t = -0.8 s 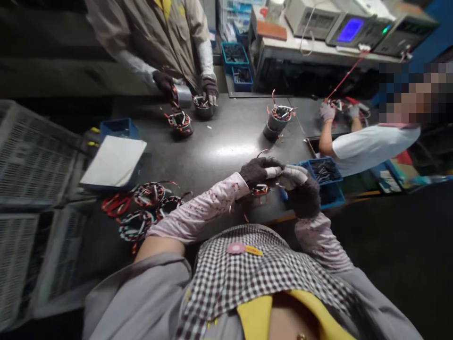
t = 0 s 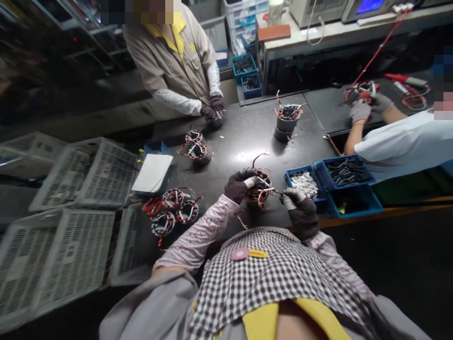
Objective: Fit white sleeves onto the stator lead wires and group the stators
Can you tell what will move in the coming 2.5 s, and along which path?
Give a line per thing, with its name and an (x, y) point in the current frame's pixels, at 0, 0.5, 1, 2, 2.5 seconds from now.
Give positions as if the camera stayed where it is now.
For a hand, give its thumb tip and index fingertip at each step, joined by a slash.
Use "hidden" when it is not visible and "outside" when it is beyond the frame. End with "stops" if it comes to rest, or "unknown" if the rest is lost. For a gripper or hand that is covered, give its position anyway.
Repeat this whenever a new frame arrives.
stator with red, black and white lead wires: (258, 187) (257, 187) (261, 191) (258, 189) (275, 188)
left hand: (262, 181)/(256, 174) (261, 183)/(257, 176) (271, 180)/(265, 173) (262, 176)/(256, 171) (276, 175)/(271, 171)
right hand: (283, 197)/(282, 193) (273, 189)/(272, 190) (282, 190)/(282, 183) (267, 191)/(267, 190) unknown

